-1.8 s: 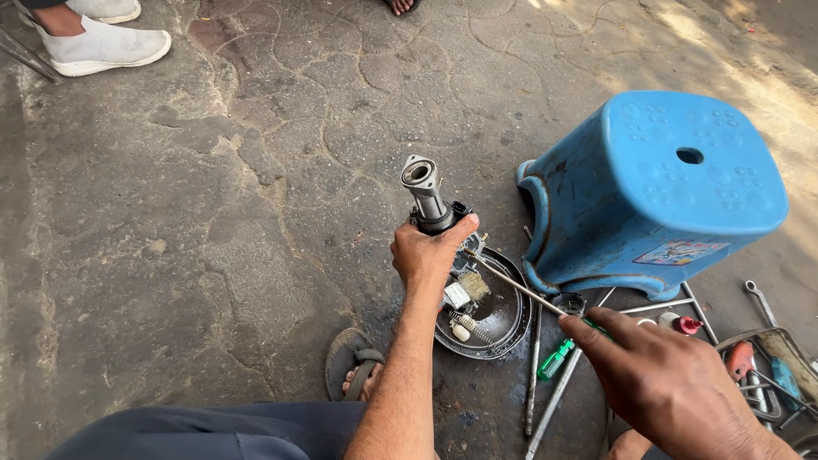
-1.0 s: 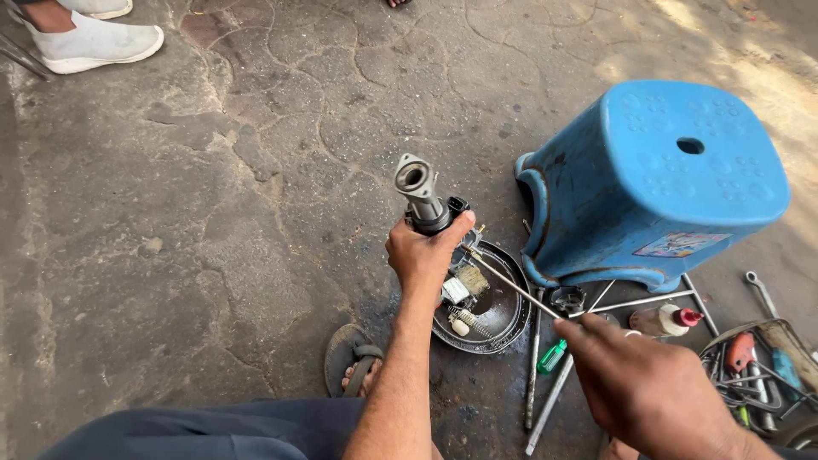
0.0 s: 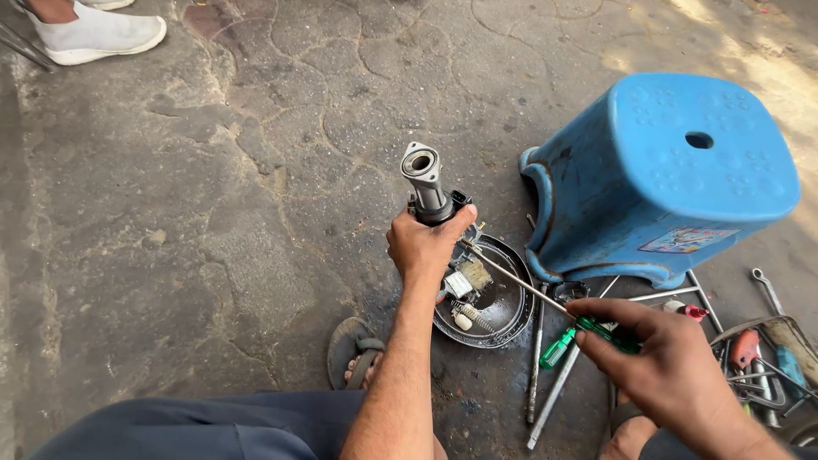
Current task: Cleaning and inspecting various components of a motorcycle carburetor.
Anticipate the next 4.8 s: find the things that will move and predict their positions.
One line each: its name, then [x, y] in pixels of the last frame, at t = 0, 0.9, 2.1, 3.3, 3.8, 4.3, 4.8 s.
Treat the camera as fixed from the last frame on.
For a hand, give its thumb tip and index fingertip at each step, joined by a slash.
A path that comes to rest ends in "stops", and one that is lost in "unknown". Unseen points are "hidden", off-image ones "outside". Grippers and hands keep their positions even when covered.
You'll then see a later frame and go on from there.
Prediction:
metal carburetor body: [436, 204] [437, 205] [432, 220] [432, 221] [426, 221] [380, 172] [406, 202]
long green-handled screwdriver: [559, 307] [551, 309] [544, 318] [539, 319] [539, 320] [568, 335] [601, 352]
left hand: [472, 212]/[446, 216] [474, 213]/[446, 216] [467, 220]/[443, 213] [464, 218]/[440, 210] [461, 219]/[440, 210] [409, 155]/[395, 159] [433, 186]/[411, 180]
right hand: [586, 338]/[577, 306] [587, 360]/[566, 320] [571, 367]/[553, 321] [570, 370]/[546, 324] [561, 352]/[555, 321] outside/[608, 443] [630, 414]/[615, 382]

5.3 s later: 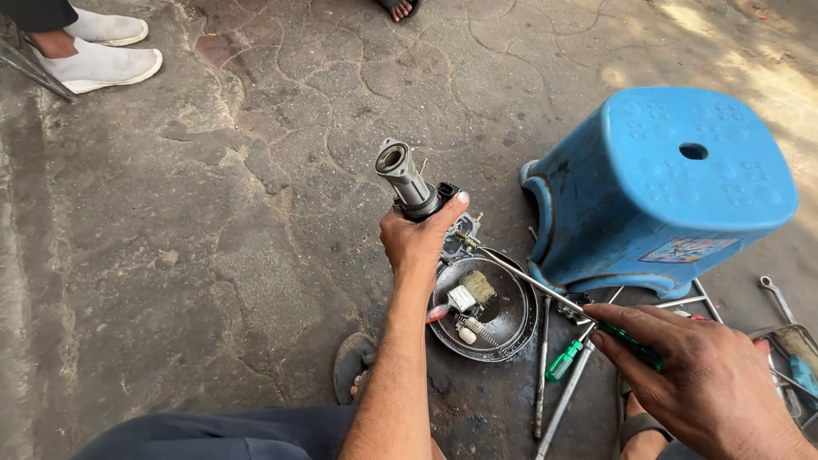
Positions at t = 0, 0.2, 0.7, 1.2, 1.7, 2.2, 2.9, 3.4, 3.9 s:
metal carburetor body: [424, 199] [427, 201] [426, 201] [425, 202] [421, 212] [452, 211] [672, 112] [703, 115] [701, 125]
long green-handled screwdriver: [571, 304] [570, 305] [569, 305] [566, 304] [554, 309] [659, 213] [766, 76] [772, 79] [791, 78]
left hand: [463, 199]/[442, 199] [466, 202]/[445, 203] [465, 201]/[443, 203] [465, 203]/[442, 198] [458, 209]/[437, 201] [481, 192]/[464, 189] [547, 206]/[524, 203] [445, 221]/[438, 224] [436, 285]/[429, 267]
right hand: [598, 349]/[597, 320] [594, 347]/[594, 318] [596, 349]/[595, 318] [599, 352]/[591, 313] [598, 363]/[569, 312] [584, 304]/[606, 224] [685, 153]/[728, 114] [727, 165]/[751, 111] [766, 172]/[777, 106]

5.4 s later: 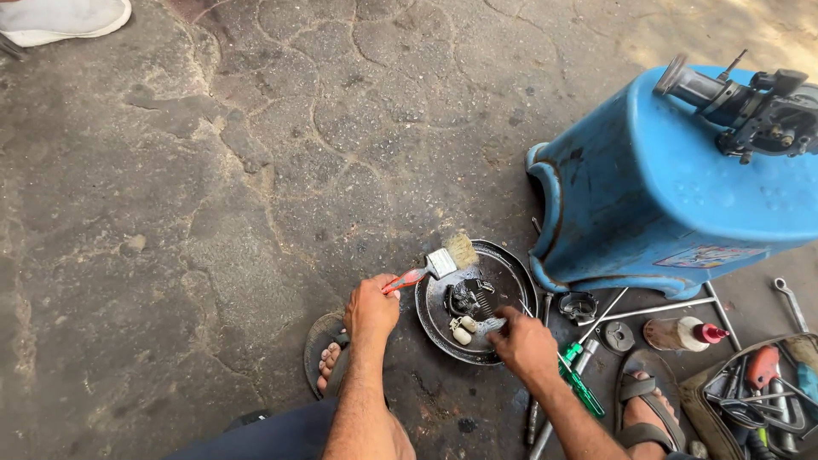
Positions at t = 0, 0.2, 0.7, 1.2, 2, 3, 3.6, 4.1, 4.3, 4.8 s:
red-handled paintbrush: [432, 267] [434, 277] [434, 283] [437, 278] [457, 288] [430, 303] stops
white plastic carburetor float: [464, 330] [464, 330] [464, 330] [464, 330] [464, 330] [464, 330] [468, 326] [476, 289] [483, 296] [466, 276]
squeeze bottle with red nozzle: [681, 333] [681, 333] [681, 333] [681, 333] [681, 333] [681, 333] [681, 333] [681, 333] [686, 330] [556, 316]
long metal coil spring: [484, 307] hidden hidden hidden hidden [512, 318] stops
left hand: [395, 292]/[392, 276] [395, 296]/[393, 279] [398, 300]/[396, 284] [402, 304]/[401, 290] [439, 275]/[435, 292] [455, 303]/[454, 295] [460, 306]/[454, 298] [485, 293]/[478, 277] [489, 318]/[487, 278] [480, 276]/[471, 265]
right hand: [490, 335]/[496, 314] [478, 354]/[476, 333] [486, 350]/[489, 333] [474, 317]/[482, 304] [481, 308]/[484, 301] [592, 321]/[600, 324] [466, 337]/[473, 310] [650, 339]/[681, 343] [658, 326]/[687, 324] [555, 338]/[541, 275]

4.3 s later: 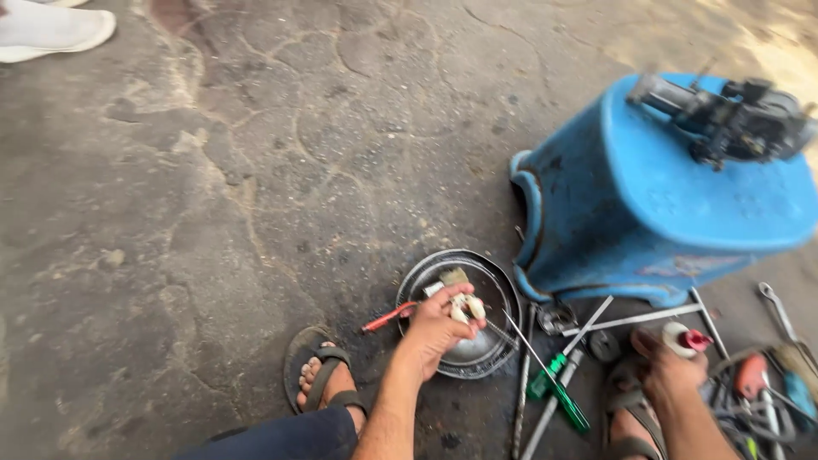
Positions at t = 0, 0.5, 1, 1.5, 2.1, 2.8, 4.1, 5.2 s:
white plastic carburetor float: [467, 309] [449, 289] [460, 294] [463, 293] [459, 291] [459, 291] [466, 295] [458, 284]
squeeze bottle with red nozzle: [672, 340] [533, 355] [526, 392] [531, 392] [520, 410] [495, 408] [510, 396] [519, 379]
left hand: [472, 332]/[470, 290] [463, 289]/[455, 278] [477, 293]/[474, 283] [470, 291]/[472, 280] [458, 275]/[465, 275] [462, 290]/[461, 273] [457, 277]/[472, 276] [462, 288]/[463, 274]
right hand: [646, 336]/[676, 334] [533, 352]/[518, 289] [537, 357]/[514, 298] [528, 353]/[513, 300] [530, 360]/[509, 301] [515, 357]/[496, 304] [525, 349]/[511, 302] [519, 342]/[514, 293]

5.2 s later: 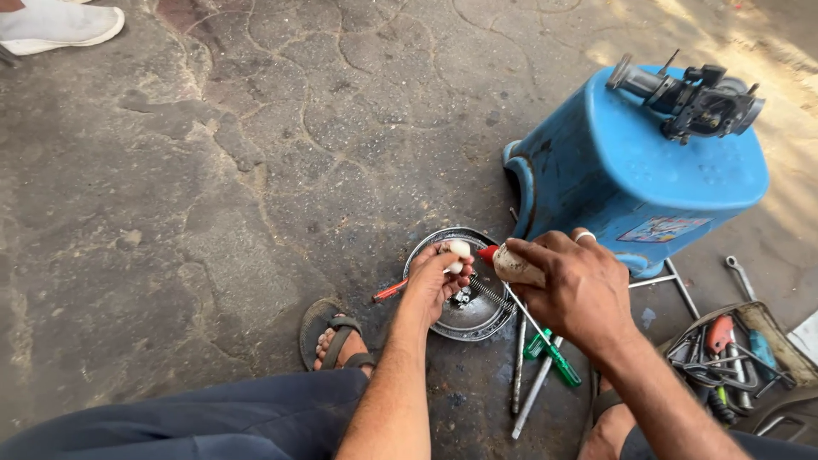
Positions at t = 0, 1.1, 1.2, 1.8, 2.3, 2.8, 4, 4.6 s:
white plastic carburetor float: [455, 254] [458, 263] [455, 261] [452, 260] [460, 266] [452, 258] [443, 267] [452, 266]
squeeze bottle with red nozzle: [520, 264] [509, 278] [509, 275] [514, 270] [514, 280] [511, 281] [504, 278] [493, 275]
left hand: [458, 257]/[459, 246] [464, 261]/[454, 249] [463, 263]/[458, 247] [444, 251]/[450, 246] [449, 255]/[445, 245] [451, 257]/[440, 243] [441, 262]/[437, 261] [446, 247]/[453, 251]
right hand: [513, 287]/[508, 246] [515, 294]/[501, 255] [514, 297]/[499, 255] [505, 296]/[502, 253] [505, 300]/[498, 263] [504, 299]/[505, 259] [489, 299]/[496, 262] [489, 294]/[486, 254]

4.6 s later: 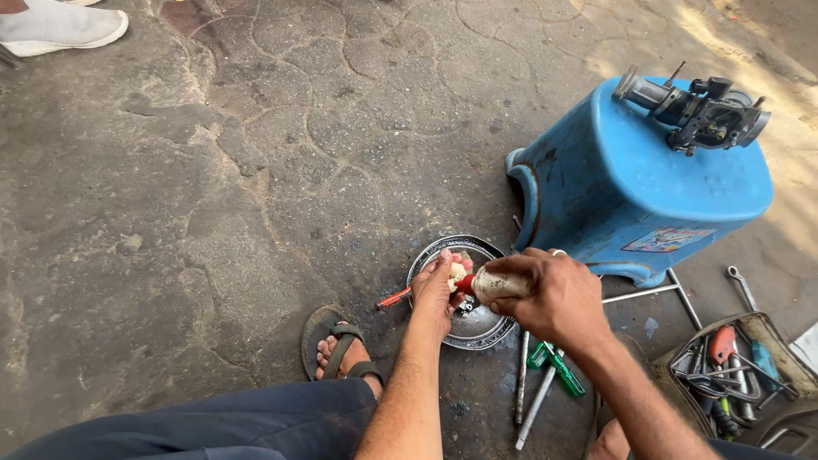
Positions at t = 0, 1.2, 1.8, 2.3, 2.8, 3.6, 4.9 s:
red-handled paintbrush: [405, 294] [405, 294] [405, 294] [405, 294] [405, 294] [405, 294] [441, 262]
squeeze bottle with red nozzle: [500, 285] [517, 281] [533, 282] [526, 284] [532, 287] [729, 308] [655, 304]
left hand: [451, 255]/[458, 259] [473, 276]/[454, 249] [457, 262]/[460, 262] [449, 259]/[460, 279] [452, 254]/[471, 270] [476, 271]/[474, 272] [444, 259]/[441, 268]
right hand: [496, 305]/[493, 264] [506, 308]/[509, 268] [518, 309]/[524, 267] [514, 308]/[515, 271] [510, 313]/[515, 274] [730, 308]/[712, 289] [426, 386]/[434, 370]

